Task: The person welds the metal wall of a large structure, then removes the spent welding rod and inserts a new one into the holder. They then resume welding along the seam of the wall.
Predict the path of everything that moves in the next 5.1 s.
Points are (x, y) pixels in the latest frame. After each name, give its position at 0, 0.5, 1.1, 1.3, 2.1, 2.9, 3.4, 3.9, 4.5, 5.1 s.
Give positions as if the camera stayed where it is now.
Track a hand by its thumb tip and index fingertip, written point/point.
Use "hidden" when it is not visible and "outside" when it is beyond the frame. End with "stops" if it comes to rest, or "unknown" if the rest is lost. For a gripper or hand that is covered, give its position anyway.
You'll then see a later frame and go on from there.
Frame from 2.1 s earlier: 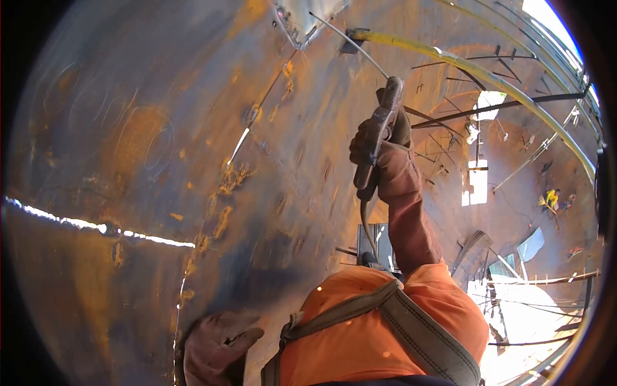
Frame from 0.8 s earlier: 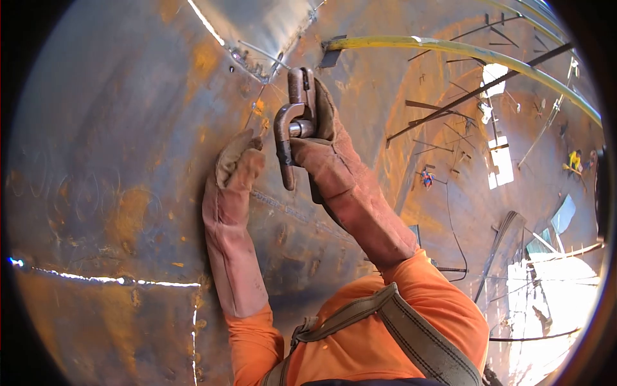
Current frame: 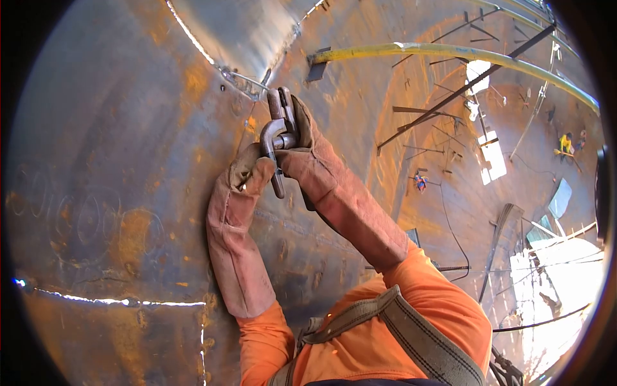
electrode holder: (281, 137) (279, 137) (279, 138) (280, 137) (279, 135) (275, 133) (275, 133) (288, 127) (278, 134) (278, 132)
left hand: (258, 166)/(269, 164) (259, 161)/(265, 162) (259, 164)/(263, 162) (260, 165)/(257, 160) (257, 163)/(260, 163) (256, 160)/(259, 156) (259, 160)/(258, 158) (260, 168)/(261, 151) stops
right hand: (251, 149)/(269, 104) (248, 149)/(267, 103) (250, 141)/(267, 103) (258, 144)/(273, 101) (278, 119)/(272, 91) (250, 132)/(256, 101) (251, 142)/(266, 92) (258, 140)/(271, 106) (255, 140)/(273, 101) (248, 142)/(280, 91)

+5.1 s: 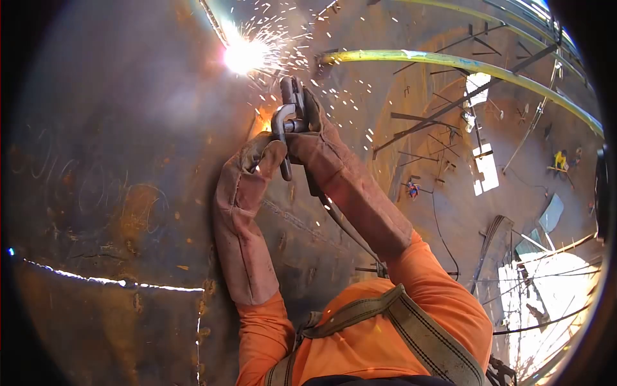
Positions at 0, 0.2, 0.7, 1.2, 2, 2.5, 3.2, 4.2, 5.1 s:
right hand: (262, 129)/(295, 84) (259, 126)/(290, 82) (265, 123)/(281, 95) (264, 124)/(284, 87) (281, 99)/(278, 91) (265, 119)/(278, 86) (270, 120)/(279, 85) (276, 97)/(276, 86) (260, 120)/(281, 84)

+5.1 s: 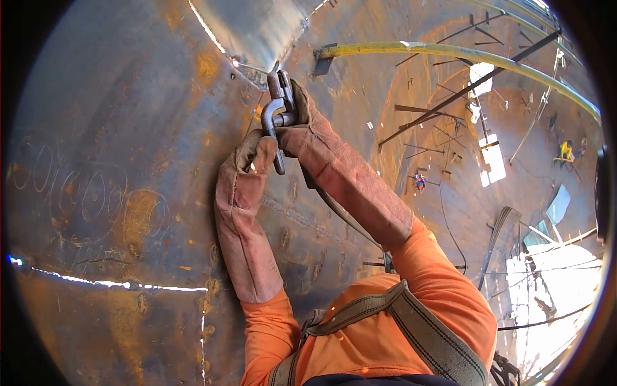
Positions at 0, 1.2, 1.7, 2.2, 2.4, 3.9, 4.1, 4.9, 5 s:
left hand: (270, 144)/(265, 143) (270, 141)/(264, 142) (272, 137)/(266, 141) (270, 137)/(263, 136) (267, 139)/(258, 130) (262, 141)/(261, 132) stops
right hand: (256, 119)/(277, 81) (265, 109)/(266, 88) (257, 124)/(271, 78) (276, 113)/(273, 81) (264, 116)/(270, 83) (298, 79)/(276, 74) (248, 115)/(269, 78) (260, 111)/(262, 89) (256, 115)/(262, 92)

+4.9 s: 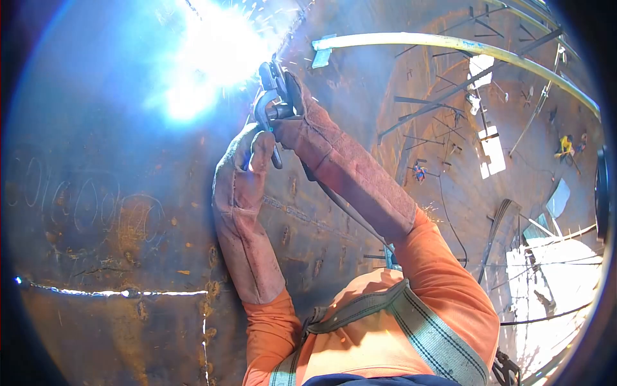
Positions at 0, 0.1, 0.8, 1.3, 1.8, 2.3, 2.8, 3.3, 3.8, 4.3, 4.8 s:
left hand: (265, 132)/(258, 130) (267, 132)/(259, 131) (267, 133)/(261, 142) (275, 132)/(271, 136) (272, 135)/(272, 140) (269, 137)/(271, 141) (274, 134)/(275, 139) (265, 134)/(269, 134) (271, 136)/(271, 144) (275, 136)/(271, 135) (272, 134)/(272, 141)
right hand: (255, 107)/(258, 84) (252, 111)/(257, 87) (254, 96)/(264, 72) (254, 112)/(274, 66) (250, 106)/(265, 73) (248, 100)/(264, 70) (251, 105)/(269, 66) (276, 77)/(263, 74) (254, 103)/(265, 65) (259, 93)/(265, 66) (263, 89)/(264, 67)

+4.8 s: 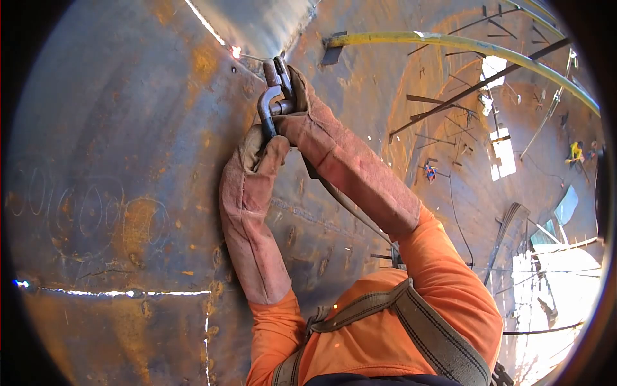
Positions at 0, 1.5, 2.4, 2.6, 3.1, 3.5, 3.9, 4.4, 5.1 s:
electrode holder: (277, 102) (285, 108) (278, 101) (278, 101) (276, 100) (275, 100) (272, 98) (285, 99) (309, 158)
welding rod: (253, 58) hidden (253, 58) (253, 58) (254, 57) (252, 58) (249, 57) (255, 56) (286, 99)
left hand: (278, 138)/(278, 144) (271, 141)/(267, 131) (281, 143)/(283, 136) (281, 143)/(282, 139) (278, 141)/(280, 139) (278, 141)/(279, 137) (275, 142)/(278, 136) (270, 138)/(271, 128) (304, 173)/(304, 162)
right hand: (270, 89)/(271, 67) (264, 96)/(277, 67) (260, 94)/(265, 76) (270, 88)/(268, 92) (269, 92)/(272, 69) (273, 84)/(273, 66) (260, 95)/(274, 59) (275, 108)/(276, 77) (301, 168)/(311, 124)

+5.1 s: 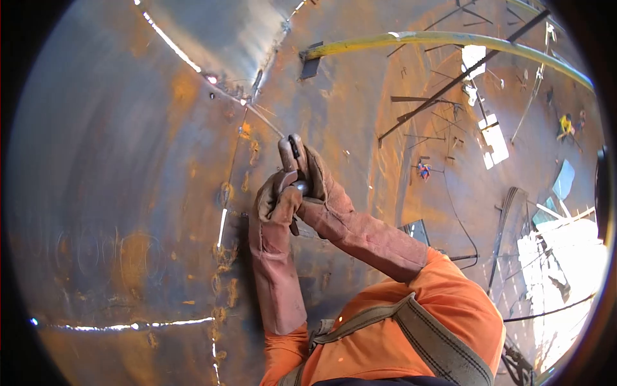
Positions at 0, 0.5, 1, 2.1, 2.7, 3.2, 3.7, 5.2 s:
electrode holder: (295, 178) (286, 172) (275, 125) (253, 121) (251, 123) (251, 120) (250, 121) (252, 116)
welding rod: (265, 121) (248, 103) (251, 60) (219, 82) (220, 81) (220, 80) hidden (221, 74)
left hand: (291, 193)/(291, 182) (272, 188)/(266, 168) (255, 153)/(255, 161) (249, 152)/(250, 156) (251, 155)/(256, 154) (249, 153)/(249, 155) (251, 153)/(252, 154) (248, 153)/(254, 156)
right hand: (288, 189)/(292, 143) (291, 230)/(289, 199) (280, 170)/(284, 141) (262, 155)/(261, 151) (260, 156)/(262, 160) (260, 152)/(260, 154) (260, 150)/(260, 154) (261, 150)/(262, 145)

